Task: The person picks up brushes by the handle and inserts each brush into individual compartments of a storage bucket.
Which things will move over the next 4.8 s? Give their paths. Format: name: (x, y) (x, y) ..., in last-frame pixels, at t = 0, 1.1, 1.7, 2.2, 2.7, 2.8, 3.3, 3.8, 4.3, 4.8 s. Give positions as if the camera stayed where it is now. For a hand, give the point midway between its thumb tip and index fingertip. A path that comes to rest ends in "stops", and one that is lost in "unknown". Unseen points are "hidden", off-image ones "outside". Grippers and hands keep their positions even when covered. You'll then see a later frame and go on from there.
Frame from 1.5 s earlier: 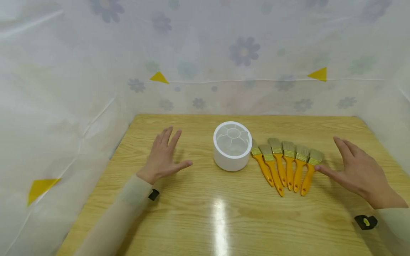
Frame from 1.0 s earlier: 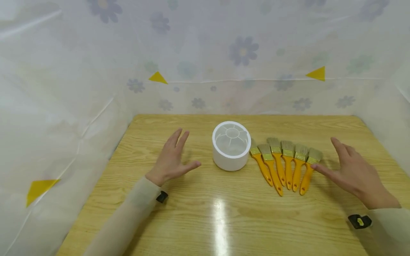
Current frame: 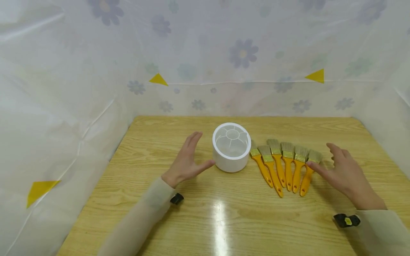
orange-handled paintbrush: (309, 171) (309, 171) (309, 171) (309, 171) (309, 172) (309, 172) (315, 173) (320, 173) (323, 173) (325, 172)
left hand: (210, 147) (219, 145) stops
right hand: (321, 153) (314, 160) (312, 163) (311, 163) (311, 165) (311, 165) (314, 167) (317, 168) (321, 167) (324, 168)

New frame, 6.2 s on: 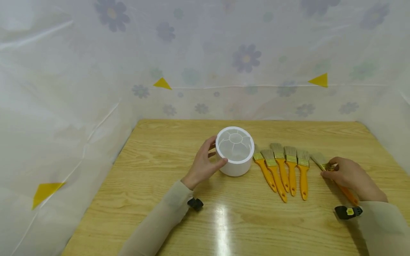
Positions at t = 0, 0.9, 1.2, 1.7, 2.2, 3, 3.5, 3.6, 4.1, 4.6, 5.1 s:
orange-handled paintbrush: (332, 176) (332, 176) (333, 174) (334, 170) (333, 168) (331, 166) (329, 164) (329, 164) (325, 162) (319, 161) (315, 159)
right hand: (326, 169) (326, 168) (327, 166) (327, 161) (324, 160) (322, 159) (321, 157) (320, 157) (317, 155) (314, 156) (309, 153)

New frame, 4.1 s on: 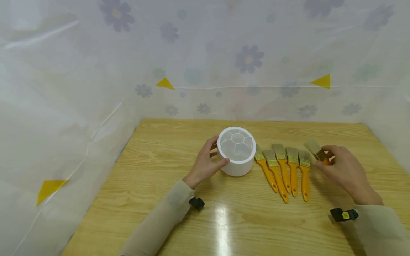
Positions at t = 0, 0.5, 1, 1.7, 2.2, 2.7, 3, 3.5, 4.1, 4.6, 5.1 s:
orange-handled paintbrush: (327, 163) (321, 162) (317, 160) (309, 158) (302, 155) (294, 152) (289, 150) (278, 148) (268, 146) (262, 144) (255, 143)
right hand: (319, 156) (316, 156) (311, 154) (304, 152) (296, 149) (288, 145) (283, 143) (273, 142) (264, 140) (257, 139) (250, 137)

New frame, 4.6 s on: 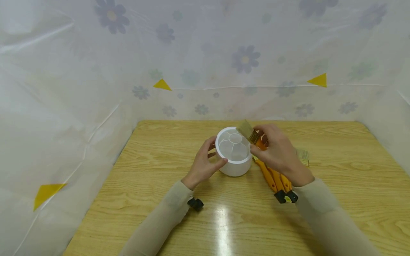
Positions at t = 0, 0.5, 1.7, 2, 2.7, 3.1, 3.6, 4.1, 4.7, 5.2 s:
orange-handled paintbrush: (259, 144) (253, 143) (244, 141) (241, 140) (238, 139) (237, 138) (237, 137) (238, 137) (238, 139) (238, 141)
right hand: (255, 138) (248, 137) (239, 134) (236, 134) (233, 132) (233, 131) (234, 129) (236, 130) (236, 133) (236, 135)

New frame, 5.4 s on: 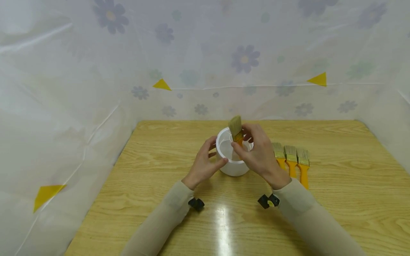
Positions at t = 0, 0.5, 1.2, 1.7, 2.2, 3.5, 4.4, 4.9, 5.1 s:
orange-handled paintbrush: (239, 142) (239, 143) (239, 145) (239, 146) (239, 148) (237, 149) (236, 152) stops
right hand: (237, 136) (238, 139) (239, 142) (239, 143) (239, 144) (237, 146) (240, 149) (246, 149) (250, 149)

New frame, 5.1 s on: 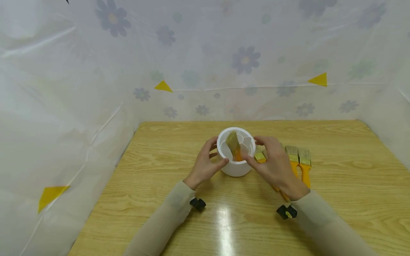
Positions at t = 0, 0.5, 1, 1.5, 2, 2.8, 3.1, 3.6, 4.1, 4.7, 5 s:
right hand: (251, 149) (264, 149) (278, 149) (287, 152) (295, 153) (304, 154) (305, 154) (306, 157) (305, 160) (305, 164) (305, 166)

